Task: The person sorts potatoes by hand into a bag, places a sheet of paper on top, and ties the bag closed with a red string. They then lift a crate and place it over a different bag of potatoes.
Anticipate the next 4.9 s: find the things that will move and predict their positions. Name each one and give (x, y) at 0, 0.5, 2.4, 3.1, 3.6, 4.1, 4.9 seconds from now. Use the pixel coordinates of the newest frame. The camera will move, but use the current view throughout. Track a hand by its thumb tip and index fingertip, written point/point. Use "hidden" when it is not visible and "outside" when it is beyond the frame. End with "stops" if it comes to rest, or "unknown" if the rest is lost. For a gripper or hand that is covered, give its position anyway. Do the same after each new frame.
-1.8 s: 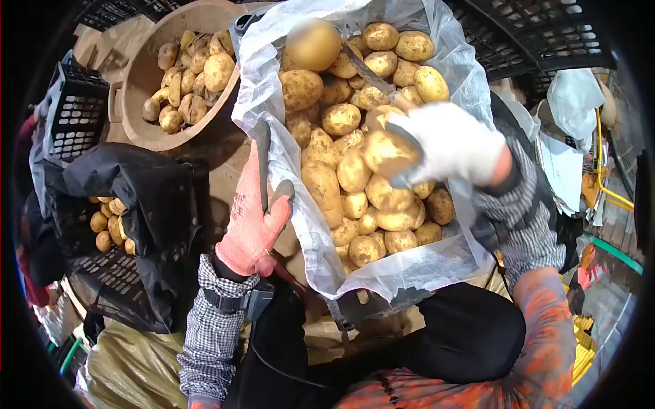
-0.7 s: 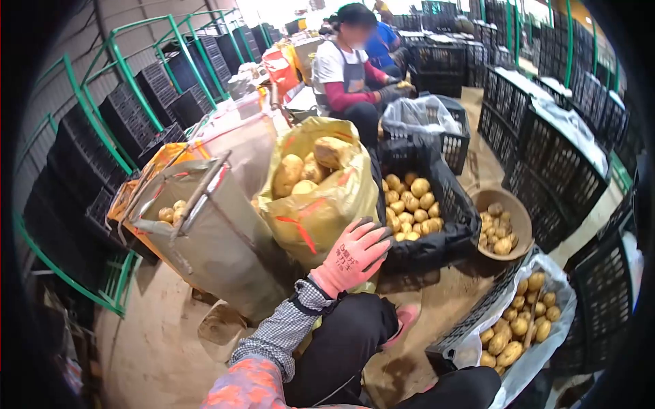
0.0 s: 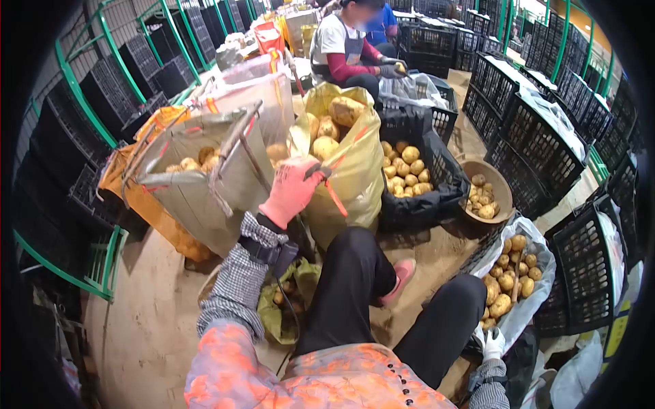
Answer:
yellow-green sack of potatoes: (336, 164) (335, 168) (333, 147) (338, 164) (334, 161) (324, 169) (333, 179)
red drawstring: (333, 192) (326, 169) (338, 135) (322, 136) (308, 148) (278, 148) (291, 169)
left hand: (320, 175)/(318, 169) (322, 138)/(315, 133) (330, 139)/(330, 137) (310, 126)/(319, 132) (321, 150)/(342, 153) (280, 127)/(298, 126) (307, 158)/(310, 159)
right hand: (488, 330)/(492, 329) (490, 332)/(494, 329) (514, 284)/(509, 295) (314, 100)/(319, 108) (351, 86)/(368, 94) (341, 86)/(353, 92) (358, 140)/(375, 155)

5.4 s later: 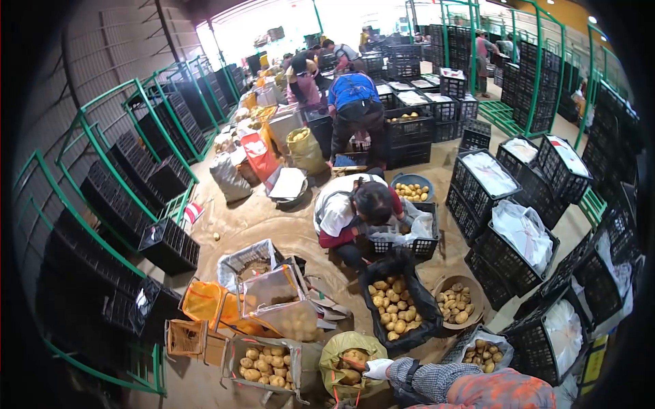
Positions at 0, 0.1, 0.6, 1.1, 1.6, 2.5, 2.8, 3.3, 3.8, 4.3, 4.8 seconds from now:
yellow-green sack of potatoes: (353, 366) (352, 364) (360, 377) (366, 403) (379, 402) (380, 400) outside outside outside outside outside
red drawstring: (337, 389) (335, 388) (346, 393) (343, 408) (339, 398) (332, 378) (329, 385) outside outside outside outside
left hand: (348, 404)/(353, 405) (348, 405)/(352, 406) outside outside outside outside outside outside unknown
right hand: (363, 374)/(370, 370) (363, 375)/(370, 371) (360, 408)/(370, 405) outside outside outside outside outside unknown

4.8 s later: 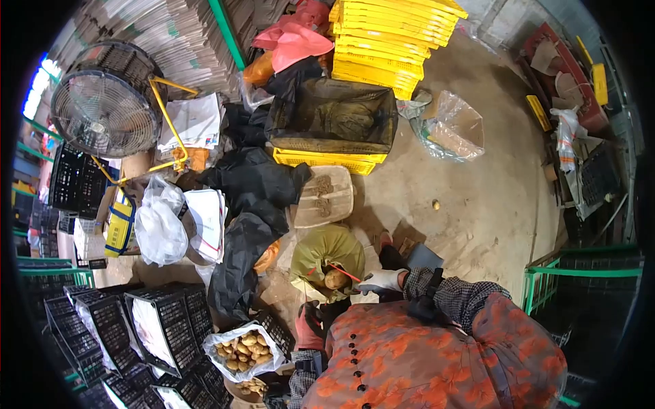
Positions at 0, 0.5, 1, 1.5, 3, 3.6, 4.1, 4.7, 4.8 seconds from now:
yellow-green sack of potatoes: (327, 264) (367, 256) (413, 232) (403, 181) (389, 182) stops
red drawstring: (345, 273) (392, 263) (433, 248) hidden (404, 168) (404, 168) (404, 168) hidden hidden
left hand: (318, 310)/(317, 306) (391, 301)/(389, 301) (419, 260)/(423, 264) (404, 169)/(407, 166) (344, 226)/(340, 225) (270, 233)/(271, 232) (271, 251)/(272, 249) (267, 260)/(267, 258) (265, 262)/(265, 260)
right hand: (357, 288)/(367, 295) (419, 273)/(420, 273) (462, 265)/(461, 266) (445, 177)/(445, 181) (453, 165)/(451, 167) (361, 212)/(362, 215) (312, 210)/(312, 213) (235, 239)/(233, 237) (220, 248)/(216, 247)

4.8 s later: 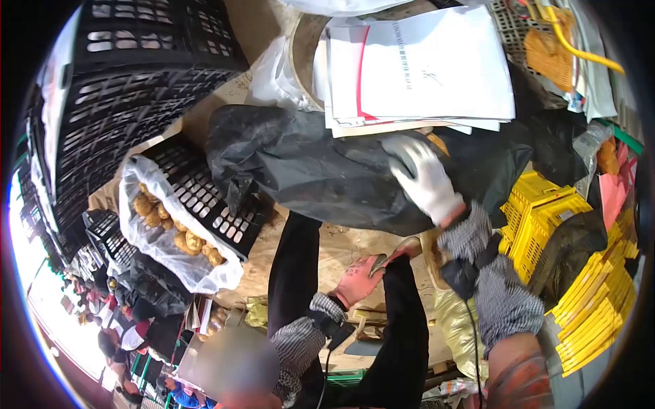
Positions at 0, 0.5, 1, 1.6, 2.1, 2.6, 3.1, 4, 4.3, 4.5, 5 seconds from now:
white sheet of paper: hidden hidden hidden hidden (376, 46) (356, 70) (398, 274) hidden outside outside outside
left hand: (383, 273)/(383, 258) (380, 239)/(378, 216) (378, 223)/(374, 203) (368, 216)/(365, 196) (349, 207)/(347, 188) (355, 212)/(353, 191) (386, 341)/(402, 318) outside outside outside outside
right hand: (397, 167)/(395, 149) (329, 91)/(333, 86) (359, 72)/(355, 67) (358, 65)/(369, 62) (366, 63)/(372, 62) (375, 67)/(380, 67) (415, 361)/(415, 354) outside outside outside outside

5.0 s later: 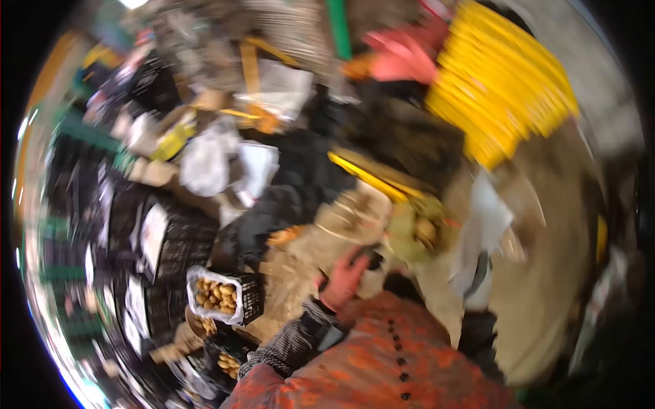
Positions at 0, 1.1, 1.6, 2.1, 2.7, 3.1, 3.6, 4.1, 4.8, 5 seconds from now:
white sheet of paper: (483, 227) (446, 222) (435, 219) (443, 217) (434, 215) (435, 215) (442, 208) stops
red drawstring: hidden (468, 227) (362, 228) (375, 206) (373, 219) (387, 216) (469, 224) (462, 225) (413, 234) (421, 220)
left hand: (368, 258)/(373, 246) (401, 221)/(388, 208) (380, 232)/(377, 221) (376, 217)/(371, 208) (427, 242)/(429, 222) (434, 245)/(443, 229) (399, 216)/(383, 208) (398, 219)/(400, 221) (428, 217)/(428, 218) (429, 223)/(430, 215)
right hand: (474, 267)/(477, 254) (464, 237)/(458, 243) (455, 227)/(453, 235) (453, 226)/(452, 224) (450, 258)/(452, 253) (466, 256)/(467, 252) (477, 226)/(472, 232) (472, 219)/(463, 226) (440, 236)/(434, 240) (453, 230)/(448, 235)

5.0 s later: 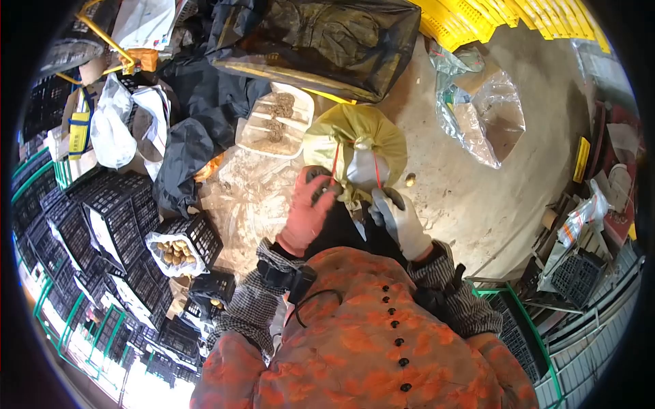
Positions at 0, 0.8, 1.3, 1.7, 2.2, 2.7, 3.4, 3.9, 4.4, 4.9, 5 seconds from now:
yellow-green sack of potatoes: (355, 150) (350, 142) (353, 143) (350, 141) (343, 142) (346, 139) (345, 138) (341, 141) (342, 147) (347, 145) (349, 142)
red drawstring: (336, 164) (349, 159) (352, 157) (358, 155) (355, 155) (361, 149) (374, 151) (338, 158) (336, 143) stops
left hand: (334, 193)/(335, 179) (359, 173)/(359, 159) (349, 166)/(346, 146) (353, 159)/(348, 139) (330, 168)/(344, 170) (323, 151)/(341, 169) (361, 164)/(356, 144) (339, 156)/(346, 153) (336, 147)/(337, 141) (356, 177)/(347, 170) (353, 175)/(347, 170)
right hand: (382, 192)/(376, 195) (385, 168)/(381, 159) (385, 166)/(383, 158) (367, 146)/(363, 140) (373, 165)/(369, 171) (384, 155)/(385, 153) (398, 146)/(388, 138) (351, 168)/(343, 146) (353, 169)/(350, 163) (355, 168)/(356, 170) (353, 162)/(353, 160)

